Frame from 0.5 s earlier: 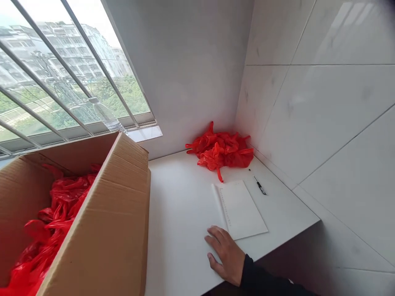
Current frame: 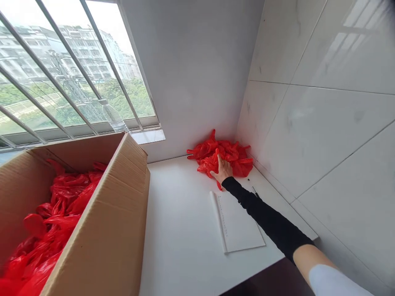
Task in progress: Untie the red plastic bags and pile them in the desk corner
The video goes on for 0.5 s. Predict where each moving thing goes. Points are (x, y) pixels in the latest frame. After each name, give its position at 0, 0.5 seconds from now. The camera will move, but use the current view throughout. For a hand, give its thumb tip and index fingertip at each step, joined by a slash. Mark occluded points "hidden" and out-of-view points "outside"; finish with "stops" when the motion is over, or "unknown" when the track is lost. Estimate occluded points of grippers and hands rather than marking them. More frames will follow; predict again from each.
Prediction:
knotted red plastic bag: (209, 166) (188, 203)
right hand: (214, 171)/(216, 159) (200, 200)/(194, 189)

